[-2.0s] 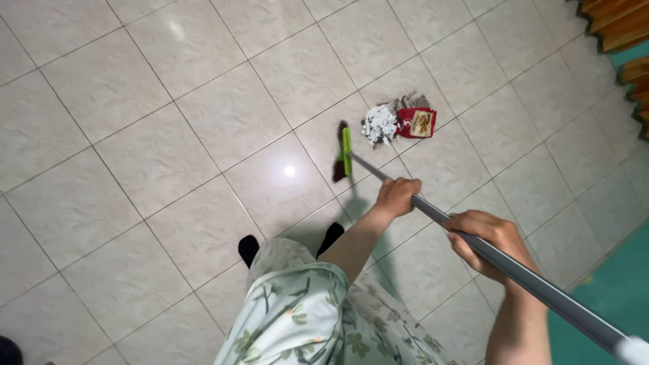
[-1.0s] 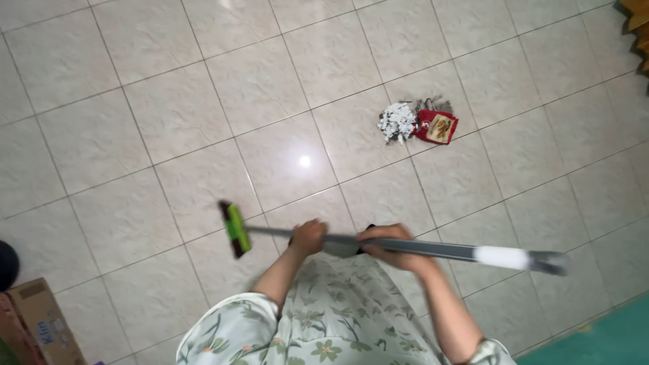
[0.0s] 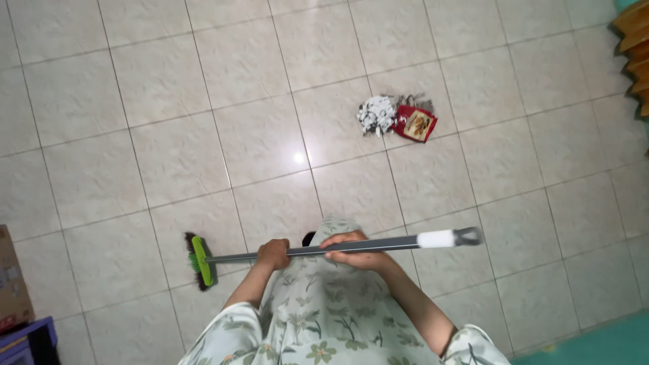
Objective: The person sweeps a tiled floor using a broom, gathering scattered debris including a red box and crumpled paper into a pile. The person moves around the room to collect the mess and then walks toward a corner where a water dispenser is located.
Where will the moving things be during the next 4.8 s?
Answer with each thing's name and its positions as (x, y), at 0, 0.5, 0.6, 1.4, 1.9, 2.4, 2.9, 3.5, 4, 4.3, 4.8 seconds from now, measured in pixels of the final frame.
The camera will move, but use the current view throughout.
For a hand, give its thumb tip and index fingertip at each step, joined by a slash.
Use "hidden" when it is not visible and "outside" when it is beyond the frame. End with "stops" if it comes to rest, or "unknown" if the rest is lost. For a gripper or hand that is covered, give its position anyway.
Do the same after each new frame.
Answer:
broom with gray handle and green head: (305, 250) (442, 215) (473, 205) (253, 192) (377, 155) (359, 102) (369, 101) (300, 3) (338, 2) outside outside
left hand: (290, 257)/(290, 250) (412, 212)/(418, 205) (443, 196)/(449, 191) (245, 199)/(239, 192) (365, 159)/(368, 151) (338, 115)/(342, 107) (355, 111)/(359, 107) (294, 25)/(298, 21) (325, 25)/(332, 21) (388, 17)/(396, 15) outside
right hand: (332, 257)/(326, 250) (482, 234)/(474, 223) (516, 228)/(510, 217) (275, 191)/(269, 184) (390, 162)/(387, 152) (395, 99)/(394, 90) (389, 99)/(388, 90) outside outside outside outside

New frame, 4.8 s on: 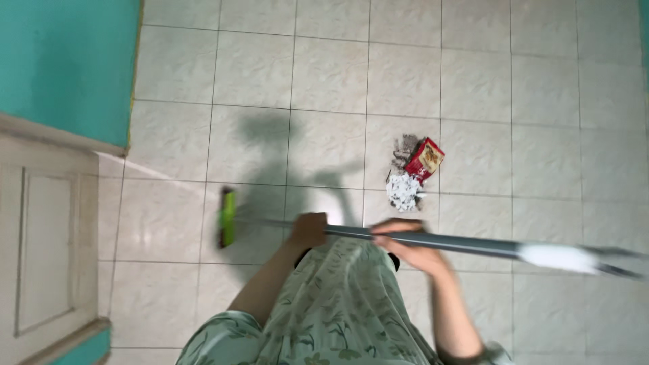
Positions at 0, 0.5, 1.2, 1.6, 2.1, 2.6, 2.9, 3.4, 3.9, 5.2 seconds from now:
broom with gray handle and green head: (346, 231) (354, 241) (361, 260) (366, 302) outside outside outside outside outside outside
left hand: (325, 234)/(322, 228) (345, 231)/(351, 224) (343, 250)/(339, 244) (347, 284)/(350, 279) (440, 336)/(445, 335) outside/(304, 361) outside/(330, 364) outside outside outside
right hand: (379, 241)/(375, 234) (383, 263)/(378, 253) (392, 288)/(391, 279) (402, 336)/(395, 323) outside outside outside outside outside outside

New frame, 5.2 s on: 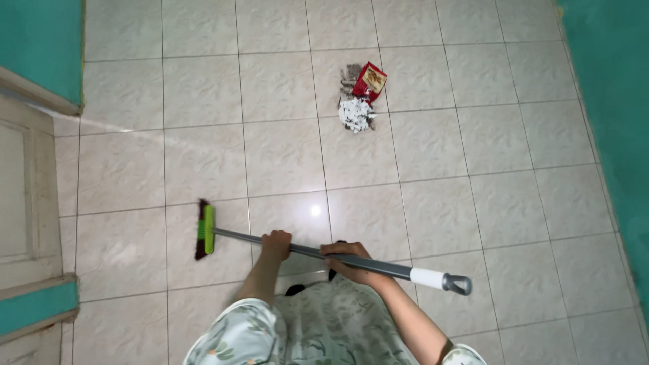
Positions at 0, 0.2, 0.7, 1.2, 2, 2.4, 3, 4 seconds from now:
broom with gray handle and green head: (305, 251) (363, 214) (356, 143) (223, 143) (274, 51) (231, 82) (315, 1) outside
left hand: (292, 248)/(291, 239) (344, 212)/(347, 206) (346, 153)/(344, 137) (219, 154)/(220, 150) (280, 76)/(277, 65) (225, 97)/(222, 92) (324, 28)/(327, 27) (251, 24)/(255, 20)
right hand: (333, 257)/(328, 250) (395, 221)/(387, 214) (387, 136)/(382, 136) (236, 125)/(229, 123) (292, 23)/(290, 21) (242, 59)/(240, 57) outside outside

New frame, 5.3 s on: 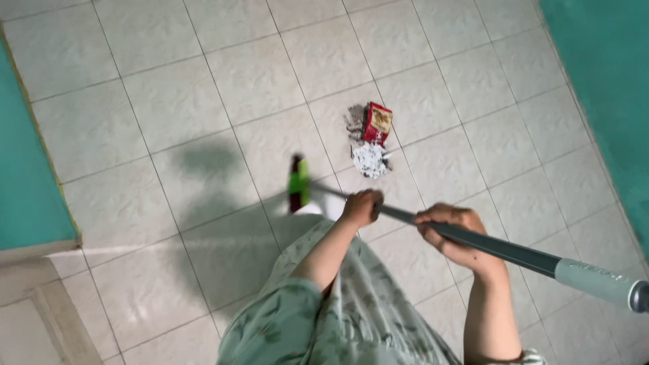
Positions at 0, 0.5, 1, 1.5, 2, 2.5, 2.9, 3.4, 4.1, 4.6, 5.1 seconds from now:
broom with gray handle and green head: (394, 213) (318, 301) (312, 336) outside outside outside outside outside outside outside outside
left hand: (371, 209)/(375, 206) (301, 292)/(299, 287) (295, 321)/(296, 313) (415, 328)/(417, 325) outside outside outside outside outside outside (292, 345)/(294, 339)
right hand: (423, 229)/(415, 222) (355, 329)/(350, 323) (342, 357)/(335, 354) outside outside outside outside outside outside outside outside

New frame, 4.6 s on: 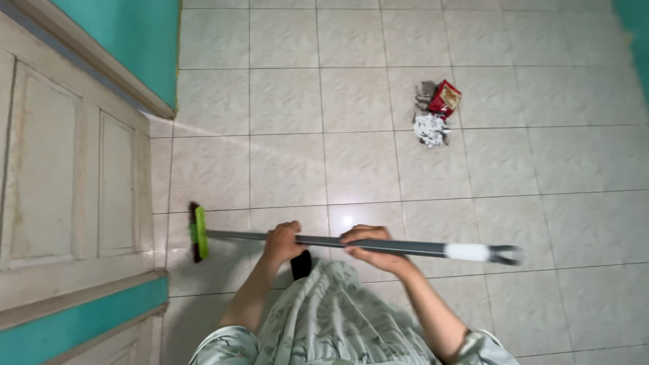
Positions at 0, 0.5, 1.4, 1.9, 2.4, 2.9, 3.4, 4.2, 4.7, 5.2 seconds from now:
broom with gray handle and green head: (316, 240) (348, 184) (272, 80) (343, 56) outside outside outside outside outside (363, 14)
left hand: (303, 244)/(296, 234) (335, 190)/(339, 186) (263, 105)/(262, 101) (328, 80)/(332, 77) (411, 17)/(412, 16) (275, 28)/(272, 25) (368, 30)/(373, 27) outside (353, 23)/(356, 26) (355, 32)/(358, 35)
right hand: (346, 250)/(342, 244) (373, 182)/(370, 177) (290, 55)/(285, 50) (356, 25)/(354, 24) outside outside outside outside outside outside

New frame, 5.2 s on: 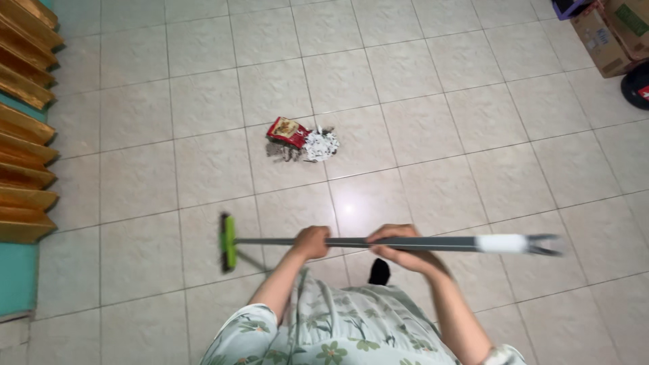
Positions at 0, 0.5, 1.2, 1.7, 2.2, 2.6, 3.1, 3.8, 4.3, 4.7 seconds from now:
broom with gray handle and green head: (345, 242) (432, 237) (400, 264) (527, 224) (456, 243) (392, 301) (554, 271) (401, 323) (420, 273) (427, 238)
left hand: (327, 245)/(327, 241) (405, 236)/(410, 232) (375, 267)/(376, 263) (491, 224)/(494, 221) (422, 248)/(422, 248) (368, 301)/(369, 295) (514, 259)/(517, 254) (371, 323)/(369, 315) (394, 268)/(399, 262) (398, 237)/(399, 233)
right hand: (375, 252)/(370, 246) (468, 248)/(462, 242) (445, 272)/(434, 266) (582, 240)/(577, 232) (515, 249)/(501, 241) (434, 309)/(422, 300) (620, 308)/(617, 297) (451, 341)/(434, 328) (456, 296)/(445, 284) (467, 254)/(463, 246)

